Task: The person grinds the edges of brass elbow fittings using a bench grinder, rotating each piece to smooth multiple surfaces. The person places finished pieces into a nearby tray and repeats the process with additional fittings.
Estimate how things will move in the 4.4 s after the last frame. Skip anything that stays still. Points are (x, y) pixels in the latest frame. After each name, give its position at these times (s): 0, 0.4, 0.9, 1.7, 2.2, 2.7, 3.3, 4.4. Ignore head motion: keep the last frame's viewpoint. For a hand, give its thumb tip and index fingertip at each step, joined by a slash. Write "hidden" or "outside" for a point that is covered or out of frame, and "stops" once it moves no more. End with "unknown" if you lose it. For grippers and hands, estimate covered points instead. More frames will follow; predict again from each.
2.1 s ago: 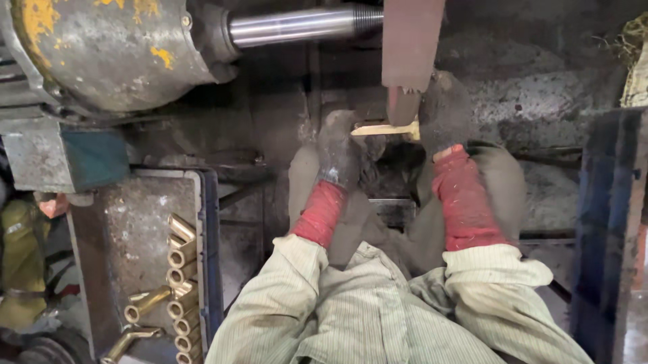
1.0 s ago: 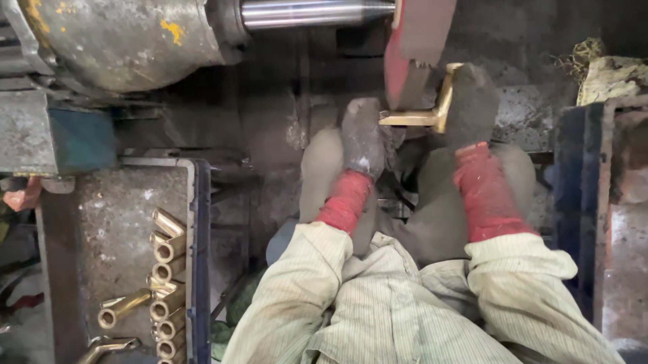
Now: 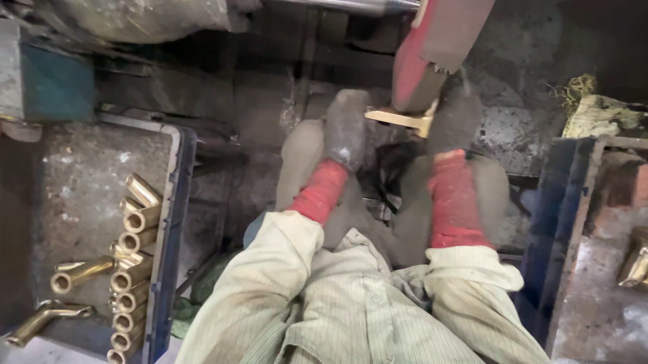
brass elbow fitting: (417, 122) (408, 120) (440, 122) (455, 288) (463, 291) (463, 294) (463, 289) (461, 286)
grey cloth with blue band: hidden hidden hidden (431, 226) (440, 232) (441, 236) (437, 222) (433, 228)
left hand: (364, 98)/(367, 102) (360, 97)/(363, 104) (385, 92)/(391, 101) (464, 157)/(478, 176) (484, 163)/(494, 182) (492, 170)/(506, 181) (486, 155)/(499, 165) (472, 161)/(491, 172)
right hand: (452, 77)/(453, 69) (450, 77)/(439, 72) (471, 82)/(475, 77) (434, 308)/(474, 297) (437, 314)/(481, 305) (438, 321)/(488, 312) (439, 325)/(495, 317) (433, 320)/(497, 308)

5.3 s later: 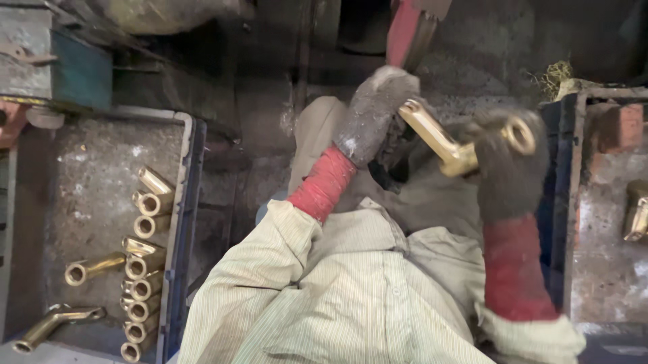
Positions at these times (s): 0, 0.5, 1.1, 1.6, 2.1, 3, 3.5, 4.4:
brass elbow fitting: (458, 154) (427, 101) (434, 104) (438, 201) (441, 203) (438, 104) (430, 109) (404, 135)
grey cloth with blue band: (390, 152) hidden hidden (386, 168) (373, 181) (390, 130) (384, 128) (373, 124)
pinkish-brown rag: hidden hidden hidden hidden hidden (443, 152) (424, 149) (415, 174)
left hand: (406, 86)/(413, 88) (378, 69)/(381, 82) (379, 67)/(387, 83) (399, 89)/(419, 98) (394, 131)/(411, 132) (390, 83)/(402, 86) (392, 86)/(400, 84) (362, 84)/(380, 81)
right hand: (475, 137)/(480, 127) (450, 61)/(441, 68) (448, 82)/(446, 68) (423, 226)/(476, 195) (423, 236)/(463, 195) (474, 91)/(456, 92) (471, 85)/(442, 93) (445, 121)/(426, 125)

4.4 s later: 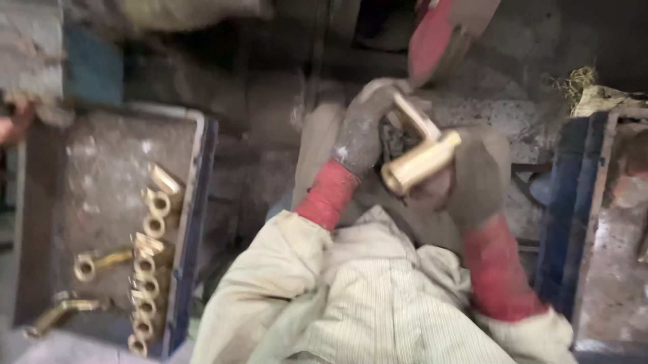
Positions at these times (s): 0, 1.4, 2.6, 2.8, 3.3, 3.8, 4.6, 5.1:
brass elbow fitting: (425, 150) (469, 221) (455, 190) (421, 114) (408, 105) (446, 158) (416, 213) (384, 114)
grey cloth with blue band: (393, 136) (453, 179) (419, 167) (382, 122) hidden hidden (367, 206) (351, 122)
pinkish-brown rag: (433, 190) (446, 260) (448, 234) (428, 159) (406, 145) (430, 204) (430, 159) (430, 135)
left hand: (385, 94)/(404, 91) (506, 139)/(524, 133) (428, 110)/(448, 98) (386, 65)/(397, 67) (378, 59)/(384, 69) (387, 180)/(388, 153) (367, 178)/(382, 153) (356, 82)/(361, 92)
right hand: (470, 139)/(449, 140) (488, 245)/(482, 232) (466, 201)/(478, 186) (464, 107)/(428, 123) (444, 96)/(411, 104) (484, 175)/(447, 162) (520, 155)/(526, 150) (450, 100)/(421, 108)

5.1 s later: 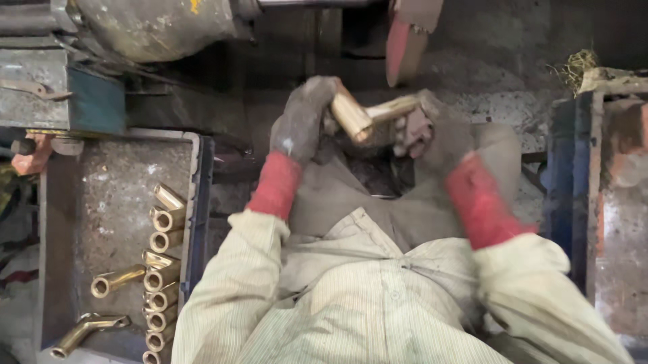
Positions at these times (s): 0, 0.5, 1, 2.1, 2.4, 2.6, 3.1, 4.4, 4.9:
brass elbow fitting: (364, 115) (364, 101) (383, 101) (416, 193) (415, 204) (414, 205) (421, 200) (432, 195) (437, 188)
orange polishing compound block: (630, 129) (630, 129) (630, 129) (630, 129) (630, 129) (630, 129) (630, 129) (630, 129) outside
grey cloth with blue band: (330, 126) (336, 117) hidden (367, 224) (370, 238) (368, 241) (374, 240) (314, 180) (304, 168)
pinkish-brown rag: (415, 131) (399, 124) (410, 127) (470, 144) (464, 150) (462, 151) (471, 140) hidden hidden
left hand: (329, 88)/(338, 96) (332, 69)/(338, 86) (349, 66)/(358, 84) (365, 193)/(372, 180) (361, 213)/(374, 199) (360, 214)/(371, 202) (362, 208)/(375, 195) (412, 237)/(404, 230) (406, 251)/(388, 229)
right hand: (429, 96)/(403, 106) (417, 96)/(401, 102) (432, 102)/(415, 104) (472, 116)/(480, 97) (452, 120)/(465, 92) (470, 110)/(460, 101) (492, 95)/(477, 94) (579, 177)/(602, 164) (610, 119)/(637, 110)

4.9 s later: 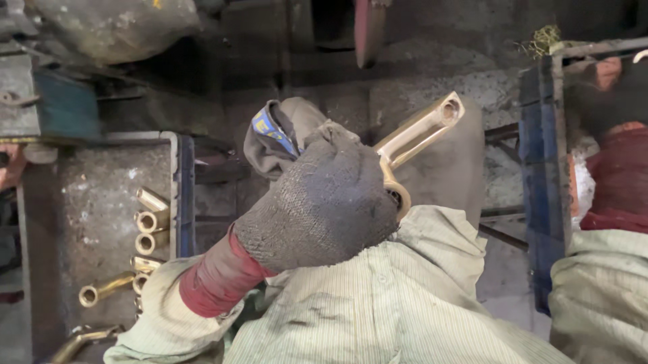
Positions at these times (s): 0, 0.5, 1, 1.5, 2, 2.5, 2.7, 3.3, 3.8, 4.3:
brass elbow fitting: (403, 147) (382, 149) (369, 149) (372, 149) (350, 144) (365, 147) (363, 145) (348, 140) (296, 122) (252, 128)
orange polishing compound block: (605, 75) (587, 78) (450, 128) (391, 129) (427, 138) (475, 107) (490, 99) (472, 113) (462, 109) (446, 111)
grey cloth with blue band: (273, 140) (255, 140) (258, 142) (264, 140) (225, 148) (229, 149) (225, 150) (200, 161) (160, 184) (131, 200)
pinkish-brown rag: hidden hidden hidden hidden hidden hidden hidden (504, 134) (494, 124) (454, 158)
left hand: (380, 210)/(361, 192) (370, 205)/(345, 182) (355, 206)/(343, 201) (357, 211)/(368, 205) (328, 194)/(314, 198) (344, 211)/(335, 190) (341, 207)/(335, 187) (340, 217)/(323, 184) (325, 198)/(285, 178) (292, 191)/(246, 182)
right hand: (571, 82)/(594, 70) (562, 88)/(586, 72) (439, 157)/(475, 106) (395, 157)/(421, 101) (430, 173)/(465, 128) (452, 142)/(473, 110) (472, 134)/(490, 94) (465, 134)/(483, 92) (456, 127)/(456, 110) (444, 122)/(447, 106)

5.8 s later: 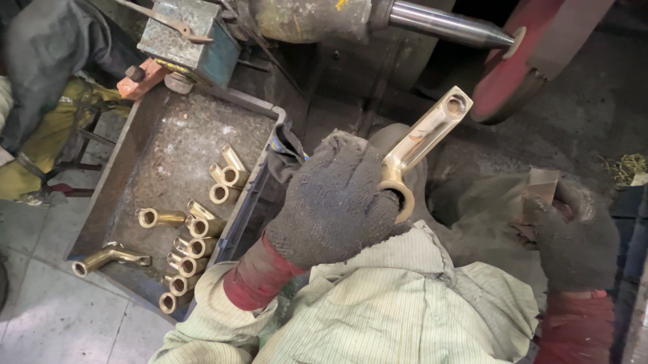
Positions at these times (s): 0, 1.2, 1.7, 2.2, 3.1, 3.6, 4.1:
brass elbow fitting: (413, 149) (259, 154) (71, 256) (166, 199) (211, 138) (242, 136) (263, 151)
orange polishing compound block: (543, 190) (522, 182) (504, 181) (487, 181) (489, 177) (484, 188) (492, 161)
grey cloth with blue band: (286, 154) (169, 191) (18, 355) (123, 256) (172, 179) (193, 181) (427, 162)
pinkish-brown rag: (529, 231) (509, 228) (498, 219) (487, 210) (479, 214) (475, 216) (483, 202)
left hand: (391, 201)/(383, 187) (276, 174)/(249, 166) (79, 251)/(63, 262) (158, 185)/(150, 195) (217, 123)/(207, 126) (248, 140)/(237, 142) (430, 142)/(436, 138)
right hand: (532, 200)/(547, 181) (516, 198)/(525, 191) unknown

